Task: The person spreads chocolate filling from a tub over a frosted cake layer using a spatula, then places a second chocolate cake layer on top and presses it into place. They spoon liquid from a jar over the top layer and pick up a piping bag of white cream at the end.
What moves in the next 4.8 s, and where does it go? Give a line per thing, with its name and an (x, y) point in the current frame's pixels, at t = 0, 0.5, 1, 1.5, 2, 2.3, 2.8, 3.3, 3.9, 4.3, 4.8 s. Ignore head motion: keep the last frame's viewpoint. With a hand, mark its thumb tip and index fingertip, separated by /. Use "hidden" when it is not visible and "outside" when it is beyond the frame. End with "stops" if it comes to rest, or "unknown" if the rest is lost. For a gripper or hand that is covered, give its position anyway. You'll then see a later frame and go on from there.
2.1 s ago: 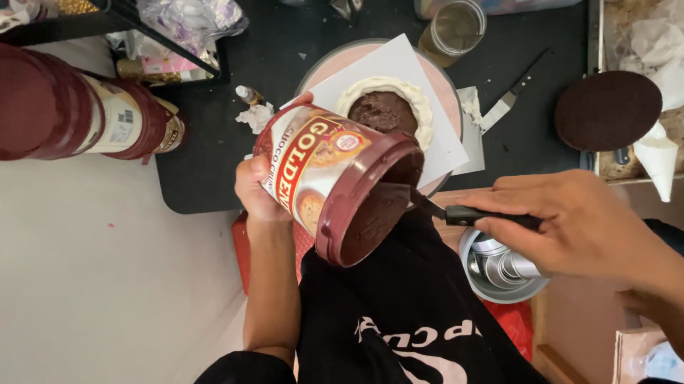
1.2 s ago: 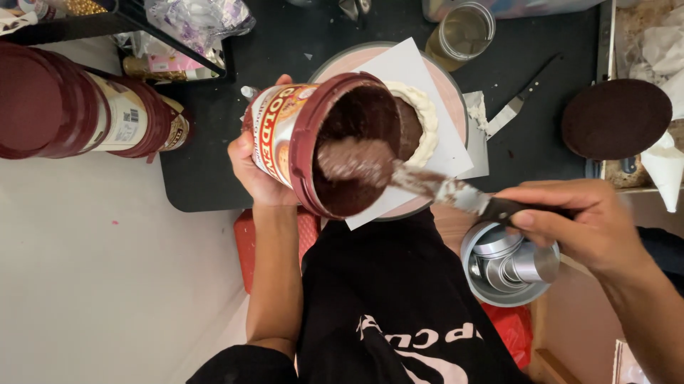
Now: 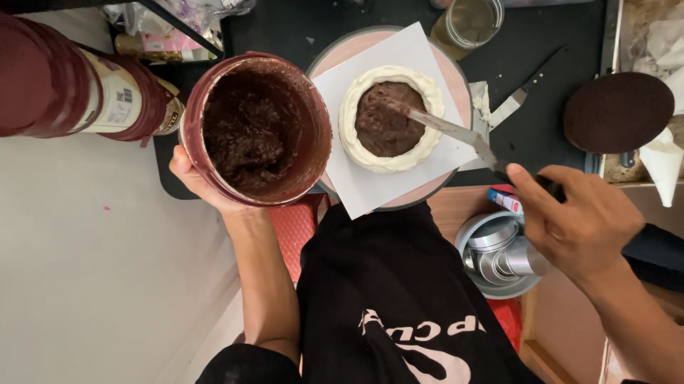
maroon tub of chocolate filling: (254, 130) (252, 130) (253, 132) (250, 136) (258, 135) (256, 136) (255, 135) (254, 140) (257, 136) (243, 142) (239, 140)
long offset spatula with black handle: (476, 144) (475, 144) (470, 144) (480, 146) (473, 133) (458, 139) (455, 161) (473, 156) (475, 140) (466, 121) (445, 122)
left hand: (171, 150)/(208, 98) (169, 148)/(207, 101) (173, 148)/(210, 100) (169, 150)/(203, 98) (175, 147)/(209, 104) (172, 150)/(208, 106) (172, 148)/(206, 106) (168, 151)/(207, 111) (170, 150)/(203, 108) (157, 155)/(190, 117) (162, 151)/(191, 112)
right hand: (529, 188)/(508, 166) (539, 188)/(510, 164) (533, 187)/(506, 166) (540, 198)/(526, 176) (515, 178)/(510, 159) (494, 181)/(490, 162) (498, 194)/(490, 179) (525, 192)/(517, 175) (521, 179)/(519, 163) (508, 153)/(496, 141) (482, 156)/(480, 140)

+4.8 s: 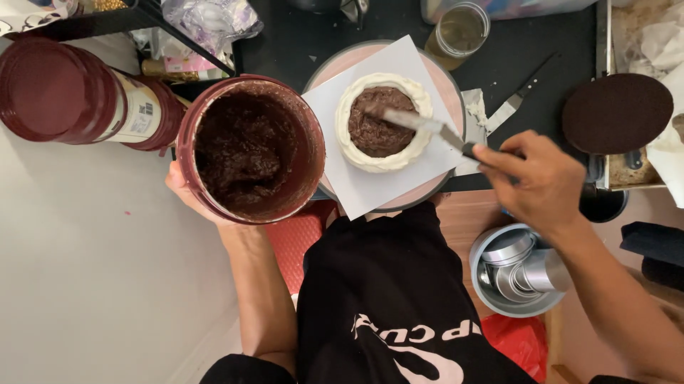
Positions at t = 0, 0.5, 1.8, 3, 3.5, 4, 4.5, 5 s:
maroon tub of chocolate filling: (250, 149) (255, 154) (258, 152) (259, 151) (261, 152) (265, 153) (264, 153) (255, 152)
long offset spatula with black handle: (446, 132) (443, 143) (476, 135) (493, 161) (481, 170) (467, 180) (446, 159) (486, 160)
left hand: (180, 160)/(208, 124) (176, 162)/(210, 121) (185, 161)/(213, 120) (183, 163)/(218, 126) (187, 165)/(224, 124) (190, 163)/(226, 124) (191, 162)/(220, 120) (188, 158)/(212, 121)
right hand: (483, 165)/(480, 149) (491, 168)/(478, 155) (524, 169)/(514, 152) (545, 197)/(539, 177) (529, 204)/(523, 189) (509, 211)/(507, 192) (500, 188)/(483, 172) (540, 186)/(535, 169)

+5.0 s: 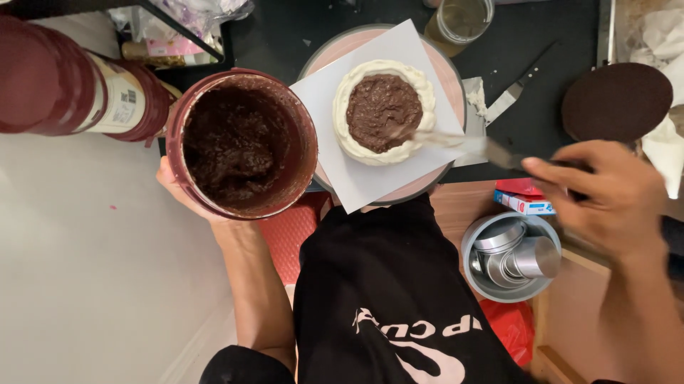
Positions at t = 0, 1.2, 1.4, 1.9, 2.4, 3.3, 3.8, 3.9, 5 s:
maroon tub of chocolate filling: (242, 144) (241, 152) (242, 151) (241, 149) (246, 146) (248, 154) (236, 156) (239, 159) (239, 162)
long offset spatula with black handle: (483, 148) (488, 129) (467, 137) (483, 138) (492, 154) (487, 158) (496, 156) (505, 164) (448, 164)
left hand: (170, 152)/(194, 112) (164, 163)/(193, 117) (171, 157)/(198, 115) (166, 159)/(196, 114) (169, 156)/(203, 108) (165, 158)/(194, 108) (153, 170)/(189, 112) (159, 172)/(196, 128) (165, 171)/(194, 124)
right hand: (538, 175)/(533, 158) (518, 161)/(529, 125) (496, 164)/(507, 128) (518, 165)/(532, 138) (525, 183)/(541, 155) (521, 184)/(535, 163) (535, 183)/(547, 157) (537, 190)/(550, 163) (484, 184)/(489, 159)

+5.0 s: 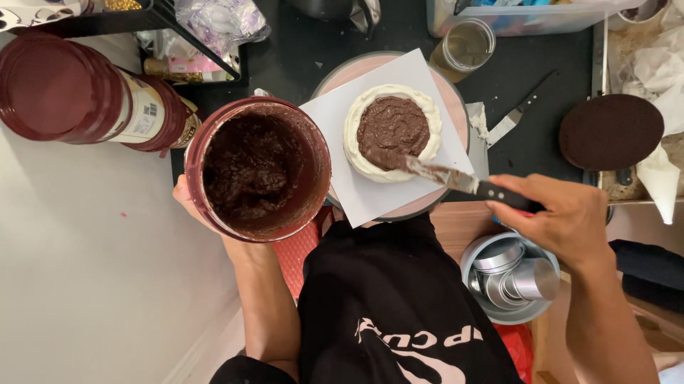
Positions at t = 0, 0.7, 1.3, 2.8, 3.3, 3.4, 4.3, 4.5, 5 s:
maroon tub of chocolate filling: (258, 170) (259, 169) (256, 171) (293, 160) (339, 143) (339, 143) (309, 146) (335, 157) (319, 156)
long offset spatula with black handle: (457, 180) (447, 159) (506, 178) (502, 143) (404, 161) (414, 165) (492, 162) (460, 184) (472, 188)
left hand: (188, 175)/(218, 133) (188, 176)/(221, 135) (186, 181)/(221, 140) (221, 160)/(246, 126) (265, 143)/(298, 118) (264, 141)/(297, 116) (239, 149)/(270, 118) (258, 150)/(286, 123) (245, 151)/(283, 110)
right hand: (492, 201)/(497, 177) (480, 182)/(489, 159) (545, 200)/(552, 176) (531, 192)/(550, 168) (473, 184)/(444, 172) (486, 183)/(455, 173) (567, 207)/(552, 171) (517, 209)/(504, 176) (520, 209)/(506, 182)

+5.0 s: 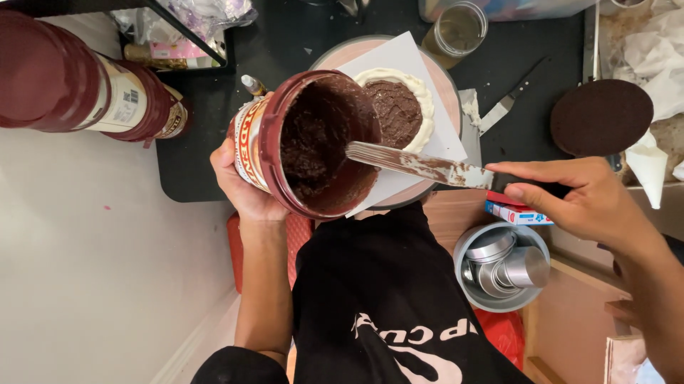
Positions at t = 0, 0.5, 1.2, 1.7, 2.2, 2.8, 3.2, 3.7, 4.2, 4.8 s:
maroon tub of chocolate filling: (306, 145) (259, 132) (228, 136) (232, 138) (260, 142) (332, 144) (313, 134) (258, 123) stops
long offset spatula with black handle: (462, 175) (496, 157) (480, 149) (469, 163) (488, 157) (453, 180) (471, 175) (473, 158) (510, 154) (498, 160)
left hand: (228, 140)/(266, 97) (183, 142)/(220, 100) (160, 148)/(178, 112) (169, 154)/(184, 117) (185, 157)/(214, 117) (254, 135)/(286, 112) (238, 133)/(268, 106) (196, 138)/(219, 100) (194, 144)/(216, 105) (186, 142)/(208, 97)
right hand: (510, 195)/(496, 167) (540, 183)/(535, 157) (510, 178)/(514, 156) (500, 186)/(498, 161) (536, 179)/(524, 160) (514, 198)/(501, 190) (538, 191)/(517, 187) (504, 182)/(507, 154) (549, 173)/(549, 150) (534, 181)/(537, 160)

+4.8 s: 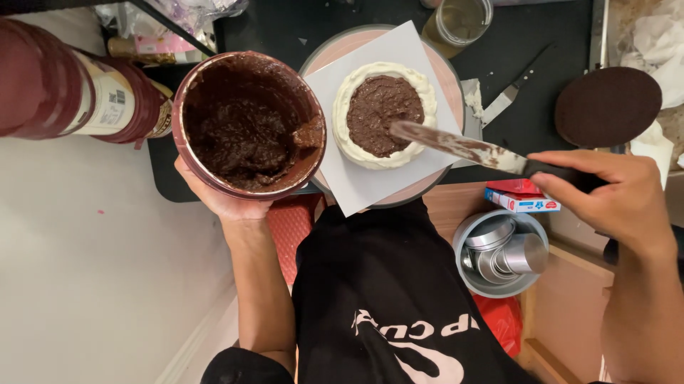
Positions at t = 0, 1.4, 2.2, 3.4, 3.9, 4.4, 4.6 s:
maroon tub of chocolate filling: (249, 126) (246, 127) (249, 130) (259, 167) (194, 182) (149, 176) (154, 180)
long offset spatula with black handle: (500, 159) (499, 145) (491, 171) (258, 198) (177, 228) (183, 203) (175, 196)
left hand: (178, 145)/(200, 97) (173, 146)/(195, 99) (181, 139)/(199, 98) (204, 196)/(226, 160) (182, 216)/(189, 191) (201, 199)/(187, 182) (198, 206)/(192, 195)
right hand: (537, 180)/(540, 159) (544, 160)/(547, 144) (532, 186)/(537, 171) (336, 206)/(312, 183) (223, 253)/(219, 241) (195, 231)/(140, 222) (273, 241)/(241, 219)

